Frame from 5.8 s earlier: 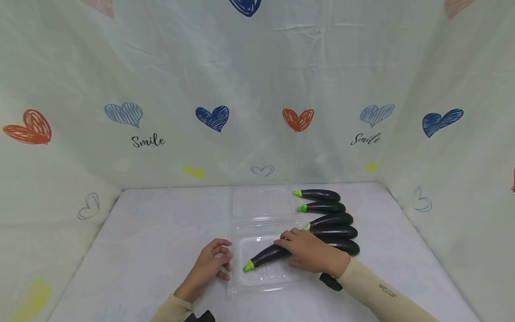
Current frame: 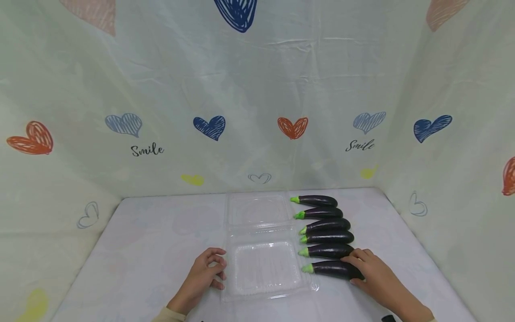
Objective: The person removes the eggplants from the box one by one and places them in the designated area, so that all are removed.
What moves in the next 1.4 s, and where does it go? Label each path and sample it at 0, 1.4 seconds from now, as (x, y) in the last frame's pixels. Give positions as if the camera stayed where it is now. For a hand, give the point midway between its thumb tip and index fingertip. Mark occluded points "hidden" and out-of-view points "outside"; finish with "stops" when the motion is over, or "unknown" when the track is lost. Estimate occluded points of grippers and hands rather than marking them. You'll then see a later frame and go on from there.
right hand: (347, 276) (350, 253)

